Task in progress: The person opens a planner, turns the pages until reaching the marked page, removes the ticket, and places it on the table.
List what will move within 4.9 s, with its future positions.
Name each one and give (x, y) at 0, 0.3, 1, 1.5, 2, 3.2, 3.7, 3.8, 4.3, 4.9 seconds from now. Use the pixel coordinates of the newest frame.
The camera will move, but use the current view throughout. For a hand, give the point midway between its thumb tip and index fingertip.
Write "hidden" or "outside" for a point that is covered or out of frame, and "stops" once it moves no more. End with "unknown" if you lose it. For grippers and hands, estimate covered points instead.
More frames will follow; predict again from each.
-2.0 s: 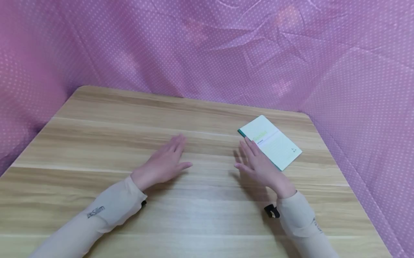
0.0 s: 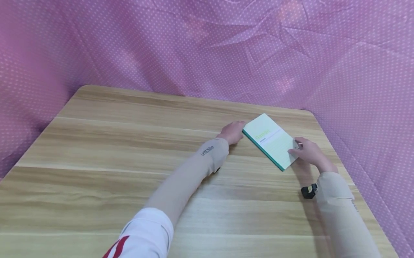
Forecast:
pale green notebook: (272, 141) (272, 142) (263, 144) (256, 146) (246, 148) (228, 150) (220, 150) stops
left hand: (242, 130) (242, 130) (235, 129) (229, 128) (221, 125) (209, 125) (203, 124) (202, 124) (198, 124) (198, 131)
right hand: (289, 144) (288, 145) (280, 149) (273, 153) (262, 156) (244, 163) (236, 164) (234, 164) (232, 163) (233, 156)

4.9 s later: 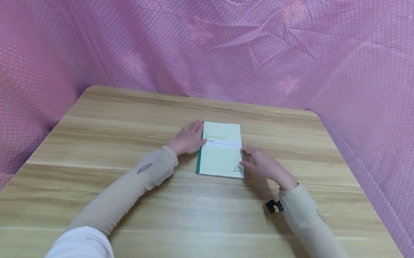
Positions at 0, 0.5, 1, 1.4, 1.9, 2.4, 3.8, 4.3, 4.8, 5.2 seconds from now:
pale green notebook: (221, 149) (221, 149) (221, 149) (221, 149) (221, 149) (221, 149) (222, 147) (220, 147) (218, 148) (212, 147)
left hand: (202, 131) (202, 149) unknown
right hand: (237, 156) (237, 143) (235, 132) (232, 127) (231, 126) (231, 122) (235, 131) (233, 138) (211, 140) (198, 146)

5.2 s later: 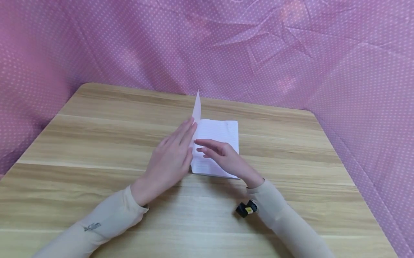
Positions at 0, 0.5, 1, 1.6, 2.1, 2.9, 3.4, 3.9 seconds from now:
pale green notebook: (210, 146) (199, 144) (197, 145) stops
left hand: (191, 136) (171, 146) (175, 155) (174, 158) unknown
right hand: (196, 146) (193, 162) (196, 170) (196, 169) (203, 163) (216, 147) (223, 133) (228, 128)

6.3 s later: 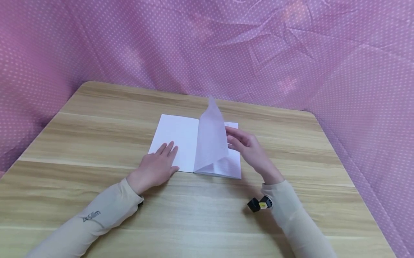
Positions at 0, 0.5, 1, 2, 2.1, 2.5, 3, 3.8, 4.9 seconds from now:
pale green notebook: (197, 145) (195, 146) (196, 143) (190, 134) (191, 135) (190, 137) stops
left hand: (174, 157) (169, 154) (159, 138) (164, 127) (164, 131) (163, 140) unknown
right hand: (222, 133) (212, 139) (201, 143) (176, 147) (177, 150) (176, 152) (189, 147) (213, 130) (222, 123)

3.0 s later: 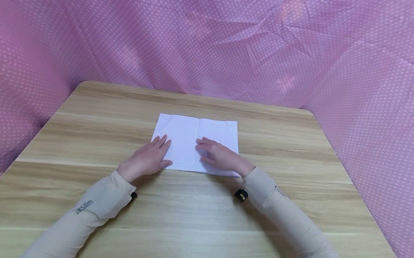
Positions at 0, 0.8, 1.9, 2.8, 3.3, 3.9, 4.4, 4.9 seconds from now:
right hand: (196, 153) (218, 133) (225, 125) (225, 123) (227, 133) (222, 135) (206, 142) (192, 150)

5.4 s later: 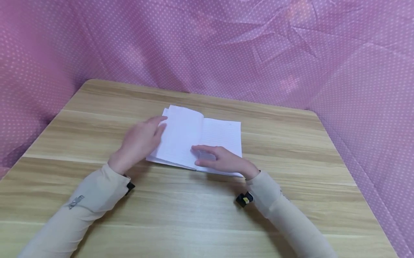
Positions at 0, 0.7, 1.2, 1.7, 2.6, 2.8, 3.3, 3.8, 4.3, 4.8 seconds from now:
left hand: (164, 123) (171, 151) (171, 151) unknown
right hand: (191, 154) (189, 162) (198, 152) (211, 140) (228, 128) stops

